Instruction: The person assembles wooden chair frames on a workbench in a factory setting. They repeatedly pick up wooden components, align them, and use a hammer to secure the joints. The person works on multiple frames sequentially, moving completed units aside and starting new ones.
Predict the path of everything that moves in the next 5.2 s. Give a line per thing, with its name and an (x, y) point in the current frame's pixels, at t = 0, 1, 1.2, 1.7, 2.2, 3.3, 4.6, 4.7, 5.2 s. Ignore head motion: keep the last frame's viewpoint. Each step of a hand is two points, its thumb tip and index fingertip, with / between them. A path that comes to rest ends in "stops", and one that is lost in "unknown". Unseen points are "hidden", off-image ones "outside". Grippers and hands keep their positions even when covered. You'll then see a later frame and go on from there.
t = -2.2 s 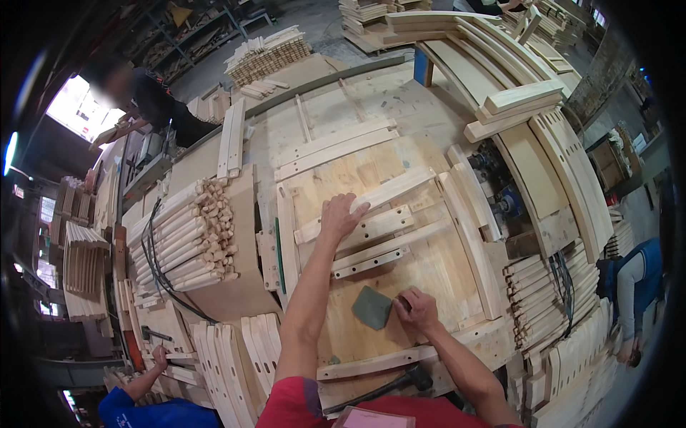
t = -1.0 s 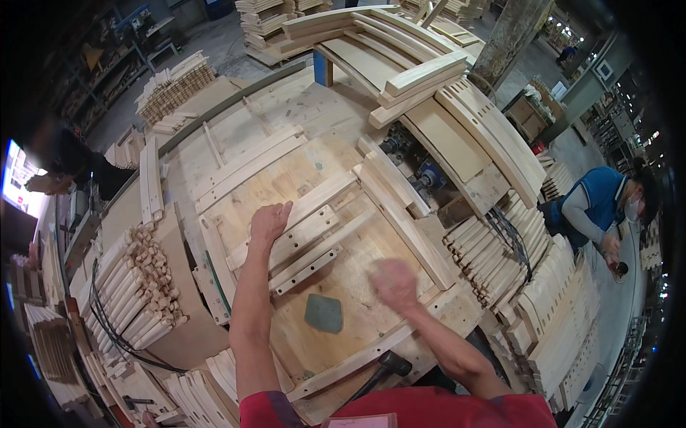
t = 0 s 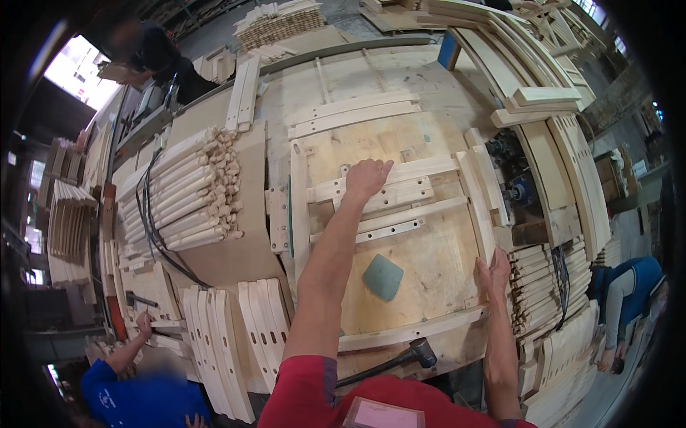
green square pad: (383, 277) (383, 277) (383, 277) (383, 277) (383, 277) (383, 277) (378, 279) (374, 279) (323, 185)
flat wooden slat with two holes: (386, 174) (382, 179) (382, 179) (382, 179) (382, 179) (376, 179) (373, 180) (367, 179) (350, 186)
left hand: (391, 162)/(379, 173) (445, 211)/(436, 202) (445, 212)/(440, 201) (442, 214)/(437, 203) (443, 214)/(438, 204) (387, 170)/(375, 169) (359, 175)/(346, 175) (357, 175)/(343, 174) (357, 182)/(346, 175)
right hand: (481, 259)/(491, 246) (476, 264)/(489, 253) (472, 258)/(487, 245) (471, 261)/(487, 246) (467, 261)/(483, 249) (461, 261)/(475, 247) (391, 285)/(404, 256) (383, 287)/(395, 257) (345, 185)/(348, 176)

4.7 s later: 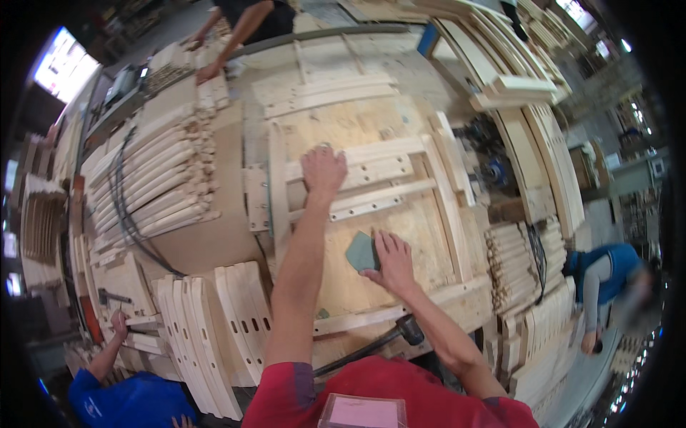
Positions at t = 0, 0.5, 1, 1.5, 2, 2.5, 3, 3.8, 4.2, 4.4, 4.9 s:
green square pad: (362, 254) (321, 156) (278, 159) (266, 157) (267, 162) (270, 161) (269, 161) (266, 159) (277, 152) (267, 160) (396, 258)
wooden chair frame: (364, 198) (364, 198) (366, 203) (366, 212) (363, 213) (358, 214) (356, 216) (351, 211) (373, 201) (370, 194) (371, 193)
flat wooden slat with two holes: (354, 155) (338, 160) (345, 151) (364, 155) (364, 155) (363, 155) (361, 155) (360, 156) (376, 155) (374, 157) (392, 162)
left hand: (341, 153)/(328, 152) (342, 159)/(331, 153) (288, 171)/(281, 169) (271, 166)/(262, 174) (268, 173)/(259, 176) (270, 173)/(262, 181) (268, 174)/(262, 183) (265, 172)/(258, 178) (282, 165)/(276, 173) (261, 172)/(263, 180) (317, 267)/(283, 254)
right hand: (368, 264)/(380, 234) (334, 159)/(336, 151) (296, 152)/(305, 152) (317, 164)/(331, 160) (313, 165)/(325, 161) (312, 164)/(323, 160) (309, 167)/(322, 164) (307, 165)/(318, 161) (325, 160)/(334, 154) (328, 185)/(334, 160) (450, 242)/(461, 229)

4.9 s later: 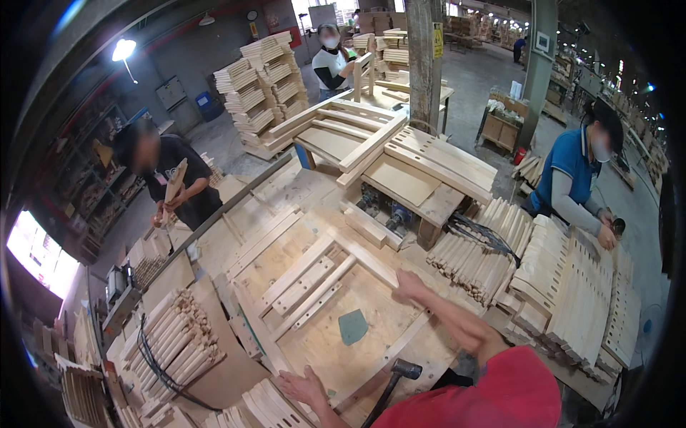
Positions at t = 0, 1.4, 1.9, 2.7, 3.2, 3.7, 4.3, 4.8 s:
wooden chair frame: (316, 296) (331, 109) (331, 127) stops
flat wooden slat with two holes: (297, 270) (322, 93) (359, 102) hidden hidden hidden hidden hidden
curved wooden side rail with slots: (439, 171) (439, 171) (439, 171) (415, 185) (364, 280) (358, 250) (375, 260) (377, 254)
curved wooden side rail with slots: hidden hidden hidden outside outside (272, 353) (254, 349) (258, 348)
left hand: (302, 365)/(273, 368) (325, 382)/(309, 385) (349, 381)/(337, 378) outside outside (304, 382)/(288, 377) (281, 359)/(268, 364) (277, 357)/(257, 360)
right hand: (392, 290)/(395, 275) (339, 116)/(342, 118) (392, 171)/(399, 154) (448, 212)/(444, 205) (398, 291)/(397, 274) (372, 261)/(378, 243) (387, 269)/(393, 257) (451, 275)/(445, 273)

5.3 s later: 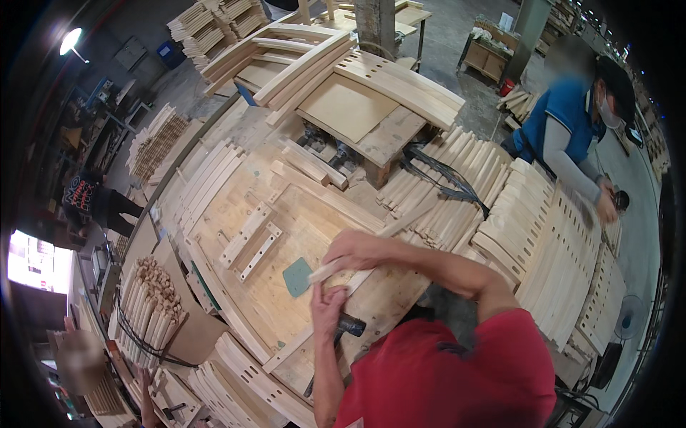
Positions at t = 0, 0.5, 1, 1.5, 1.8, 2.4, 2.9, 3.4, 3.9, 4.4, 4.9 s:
curved wooden side rail with slots: (225, 305) (225, 305) (223, 290) (223, 293) (225, 292) (222, 285) (221, 295) stops
slim wooden spindle: (377, 238) (272, 240) (266, 243) (260, 244) (261, 246) (273, 235) (258, 242) stops
flat wooden slat with two holes: (202, 175) (202, 175) (202, 175) (202, 175) (202, 175) (202, 175) (202, 175) (202, 175) (202, 175) (201, 176) (244, 191)
left hand: (332, 290)/(322, 277) (247, 305)/(246, 303) (254, 330)/(237, 331) (256, 329)/(237, 330) (257, 329)/(237, 329) (247, 325)/(228, 325) (268, 250)/(255, 242) (270, 248)/(260, 242) (208, 197)/(202, 194) (201, 165)/(197, 170) (238, 172)/(239, 189)
right hand: (336, 273)/(329, 267) (265, 265)/(254, 263) (245, 282)/(240, 279) (239, 280)/(237, 277) (242, 284)/(239, 281) (236, 287)/(231, 282) (336, 212)/(340, 195) (342, 225)/(344, 205) (343, 231)/(347, 204) (351, 232)/(356, 211) (347, 224)/(349, 206)

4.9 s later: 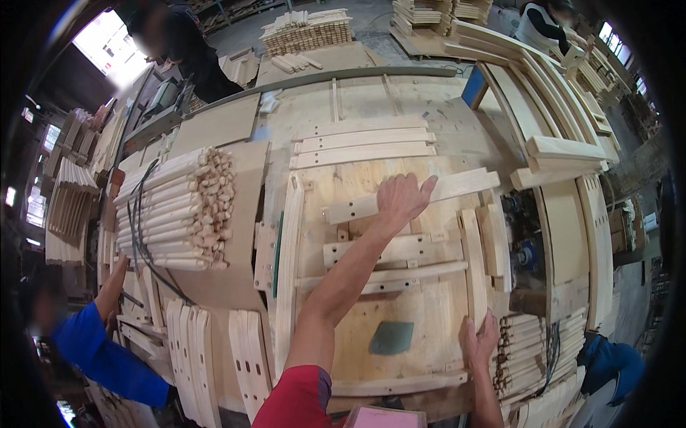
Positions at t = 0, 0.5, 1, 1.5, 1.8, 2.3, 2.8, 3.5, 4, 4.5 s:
flat wooden slat with two holes: (413, 195) (383, 218) (384, 224) stops
left hand: (432, 176)/(409, 187) (406, 202)/(382, 212) (408, 209)/(383, 217) (402, 208)/(380, 213) (397, 211)/(381, 213) (404, 209)/(391, 213) (401, 210)/(388, 212) (401, 211)/(387, 210) (443, 271)/(438, 254) (442, 272)/(438, 257)

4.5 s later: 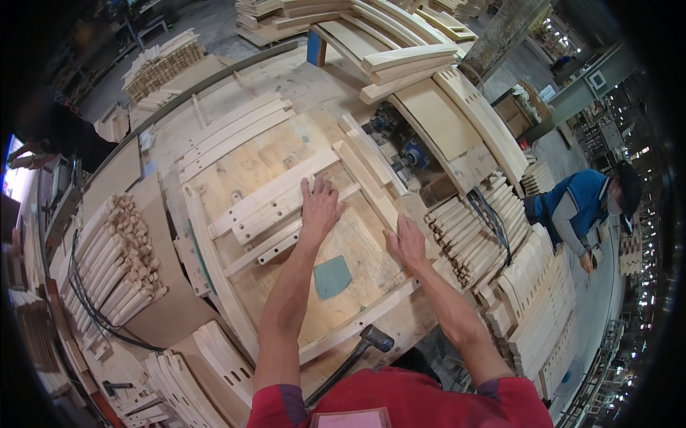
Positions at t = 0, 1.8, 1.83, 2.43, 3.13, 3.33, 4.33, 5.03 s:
left hand: (344, 204)/(335, 194) (252, 193)/(246, 198) stops

